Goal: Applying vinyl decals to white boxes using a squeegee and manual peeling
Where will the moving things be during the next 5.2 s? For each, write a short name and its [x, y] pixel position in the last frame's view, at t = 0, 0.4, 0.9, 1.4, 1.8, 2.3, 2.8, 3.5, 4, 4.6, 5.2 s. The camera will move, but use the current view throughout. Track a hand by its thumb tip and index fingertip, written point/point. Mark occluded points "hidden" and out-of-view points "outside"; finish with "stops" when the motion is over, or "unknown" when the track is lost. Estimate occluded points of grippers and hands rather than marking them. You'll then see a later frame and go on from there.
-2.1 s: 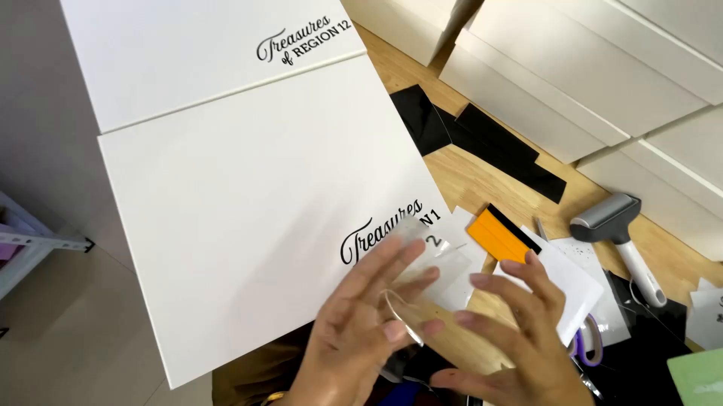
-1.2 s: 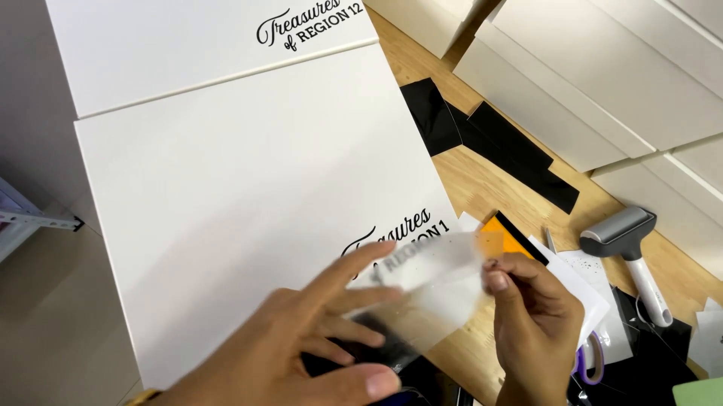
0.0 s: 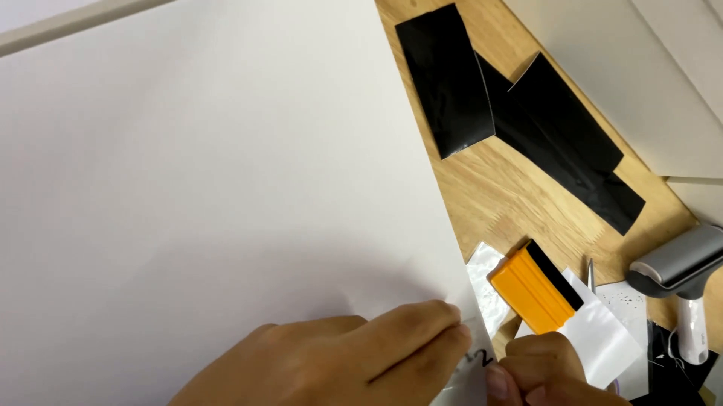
clear transfer tape: [465, 378] [473, 366] [487, 380] [478, 380] [475, 381] [479, 379] [478, 378] [466, 370] [462, 380] [458, 373] [463, 376]
left hand: [411, 374]/[456, 351] [425, 373]/[459, 343] [432, 373]/[451, 353] [443, 380]/[442, 369] [449, 383]/[445, 377] [451, 364]/[431, 362] [449, 347]/[415, 363] [435, 359]/[451, 329] [417, 369]/[388, 386] [430, 382]/[387, 393] [430, 387]/[404, 376]
right hand: [499, 363]/outside [502, 368]/[511, 396] [501, 390]/outside [493, 390]/[495, 399] [489, 384]/[496, 399] [486, 389]/[496, 399] [486, 384]/[497, 398] [482, 374]/[490, 377] [496, 353]/[484, 344] [472, 334]/[476, 332] [494, 344]/[485, 345]

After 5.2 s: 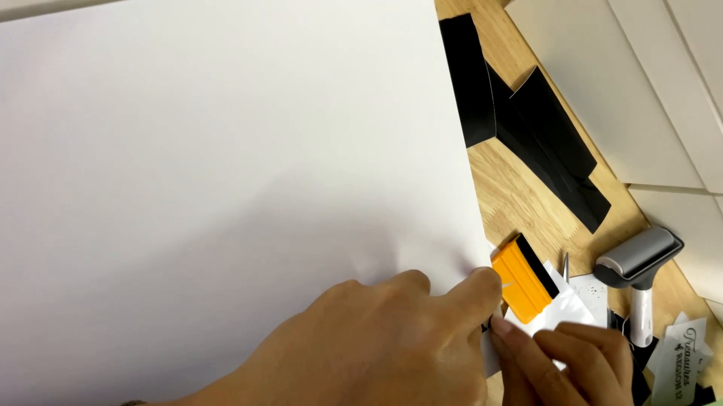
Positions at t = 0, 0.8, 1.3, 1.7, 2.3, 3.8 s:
clear transfer tape: [490, 347] [499, 362] [507, 354] [502, 360] [516, 373] outside
left hand: [473, 353]/[442, 347] [483, 350]/[487, 362] [499, 358]/[481, 374] [487, 355]/[457, 386] [496, 360]/[462, 400] outside
right hand: [508, 323]/[503, 322] [490, 347]/[520, 327] [494, 347]/[521, 322] [489, 349]/[518, 326] [511, 373]/[510, 361] outside

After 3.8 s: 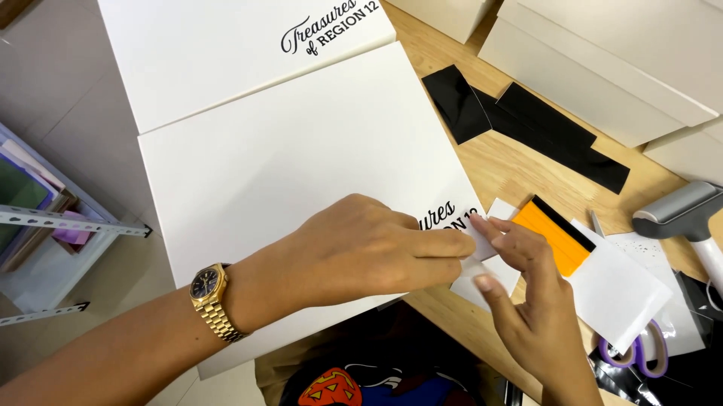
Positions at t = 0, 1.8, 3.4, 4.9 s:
clear transfer tape: [474, 254] [84, 375] outside [496, 316]
white backing paper: [612, 288] [612, 288] outside [498, 307]
left hand: [420, 234]/[420, 264] [86, 351]/[115, 325] [704, 278]/[708, 272] [456, 322]/[454, 288]
right hand: [482, 275]/[496, 249] [370, 345]/[380, 280] outside [528, 315]/[538, 319]

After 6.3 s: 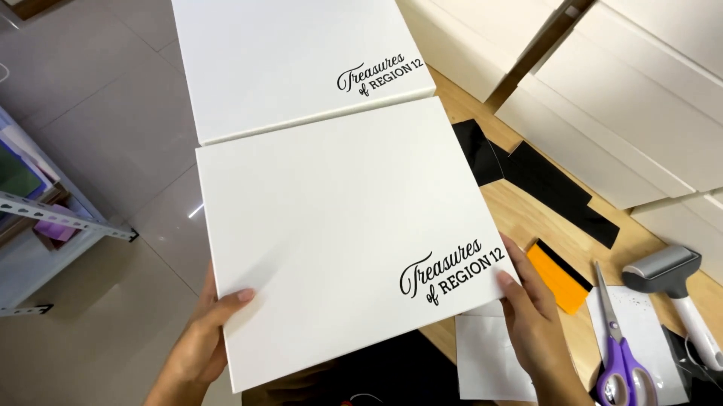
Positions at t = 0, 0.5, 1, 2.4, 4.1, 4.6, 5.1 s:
white box with lettered lid: [350, 231] [271, 185] outside [318, 8] [513, 41] stops
white box with lettered lid: [299, 56] [299, 56] [299, 56] [364, 140] [413, 132] stops
left hand: [248, 294]/[243, 247] [108, 360]/[124, 344] outside [209, 100]/[213, 95] unknown
right hand: [503, 274]/[500, 238] [532, 268]/[529, 189] outside [505, 3]/outside outside outside outside

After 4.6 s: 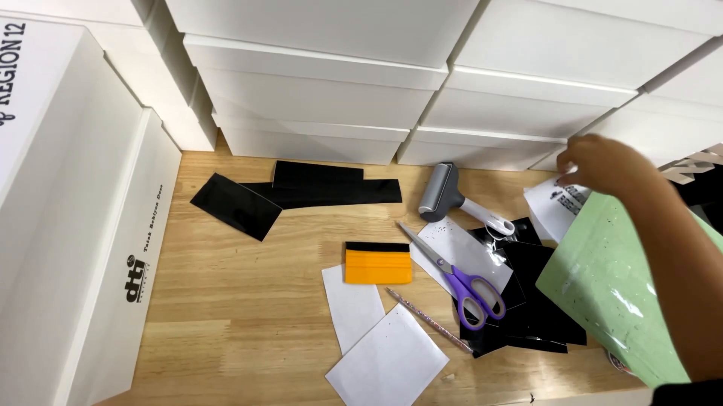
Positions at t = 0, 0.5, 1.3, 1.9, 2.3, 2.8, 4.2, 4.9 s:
Treasures of Region 12 decal sheet: [559, 203] [500, 231] [288, 378] outside [289, 377] [287, 379] [265, 381] [265, 384]
right hand: [558, 185]/[564, 177] [556, 209]/[540, 182] [472, 285]/[459, 249] [379, 346]/[382, 311] [361, 319]/[368, 297] [334, 315]/[337, 304] [344, 379]/[340, 346] [335, 360]/[321, 357]

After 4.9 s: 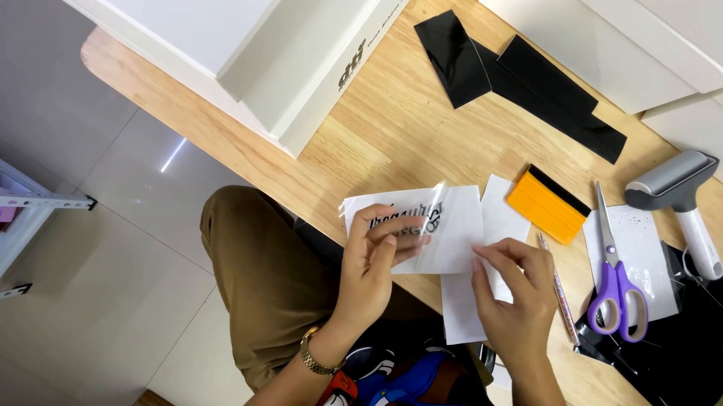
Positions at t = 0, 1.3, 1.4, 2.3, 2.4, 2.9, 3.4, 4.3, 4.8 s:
Treasures of Region 12 decal sheet: [413, 231] [412, 216] stops
left hand: [392, 237]/[394, 217] [426, 242]/[414, 220] [426, 240]/[416, 219] [421, 236]/[416, 214] [421, 235]/[416, 213] stops
right hand: [480, 257]/[477, 245] [435, 228]/[436, 226] [437, 228]/[438, 226] [444, 227]/[437, 226] [445, 227]/[438, 225] [441, 226]/[439, 224] [443, 223]/[441, 224] stops

